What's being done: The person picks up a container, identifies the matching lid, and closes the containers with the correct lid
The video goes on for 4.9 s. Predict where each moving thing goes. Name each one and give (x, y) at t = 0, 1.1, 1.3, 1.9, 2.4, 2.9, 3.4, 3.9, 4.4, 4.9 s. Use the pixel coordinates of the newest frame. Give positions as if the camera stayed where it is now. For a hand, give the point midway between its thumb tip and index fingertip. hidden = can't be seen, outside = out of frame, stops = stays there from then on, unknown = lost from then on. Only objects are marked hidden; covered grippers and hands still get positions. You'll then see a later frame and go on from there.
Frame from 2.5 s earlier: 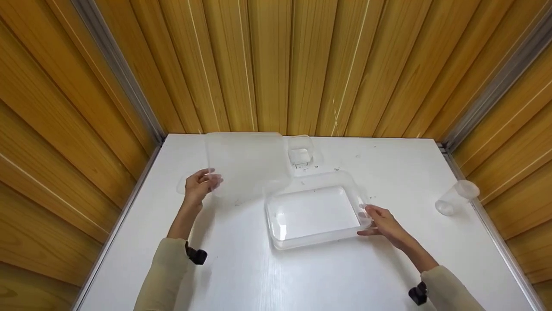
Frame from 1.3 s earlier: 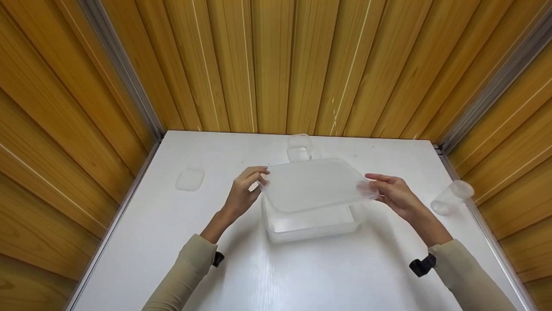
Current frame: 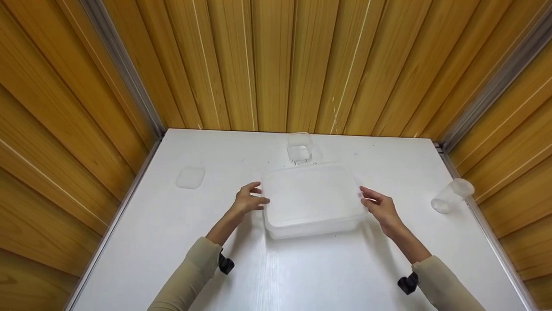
left hand: (269, 195) (269, 189) (270, 189) (271, 186) (286, 180) (286, 180) (285, 184) (287, 199) (279, 193) (268, 204)
right hand: (366, 196) (365, 209) (365, 210) (364, 191) (347, 180) (343, 183) (344, 183) (337, 202) (347, 198) (365, 210)

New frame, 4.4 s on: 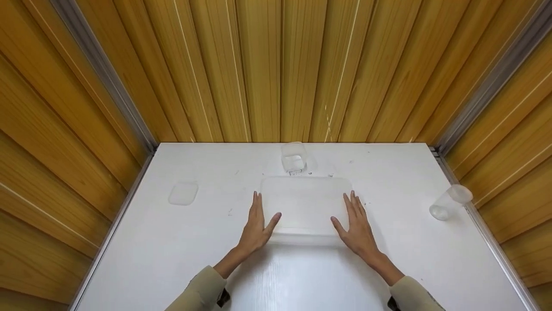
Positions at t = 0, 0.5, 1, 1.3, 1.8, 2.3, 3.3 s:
large translucent rectangular lid: (307, 205) (307, 205) (317, 204) (332, 201) (355, 187) (364, 170) (366, 166)
large clear rectangular container: (307, 213) (307, 214) (318, 213) (331, 209) (354, 195) (363, 179) (365, 174)
left hand: (274, 207) (262, 218) (275, 218) (289, 212) (316, 194) (324, 175) (315, 184)
right hand: (343, 209) (362, 221) (374, 220) (387, 217) (411, 205) (415, 188) (384, 202)

